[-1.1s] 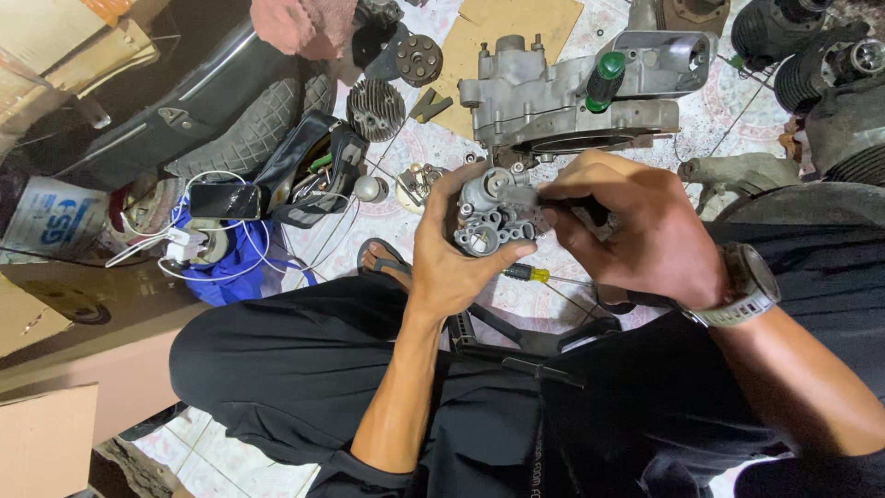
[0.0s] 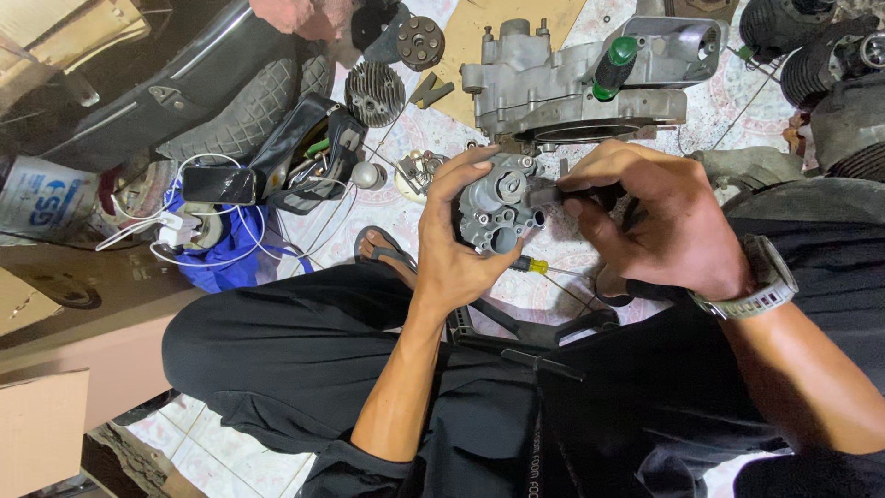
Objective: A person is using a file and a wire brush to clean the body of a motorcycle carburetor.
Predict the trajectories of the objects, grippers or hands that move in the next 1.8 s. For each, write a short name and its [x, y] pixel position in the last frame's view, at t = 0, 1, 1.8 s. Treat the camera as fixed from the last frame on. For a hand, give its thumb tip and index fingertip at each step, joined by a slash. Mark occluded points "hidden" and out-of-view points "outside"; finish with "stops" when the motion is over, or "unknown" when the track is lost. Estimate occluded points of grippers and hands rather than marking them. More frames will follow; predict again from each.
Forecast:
small wire brush: [574, 194] [569, 190] [579, 171]
left hand: [526, 229]/[485, 169] [488, 233]/[471, 152] [526, 240]/[478, 163]
right hand: [577, 201]/[565, 183] [578, 197]/[573, 183] [599, 181]/[581, 171]

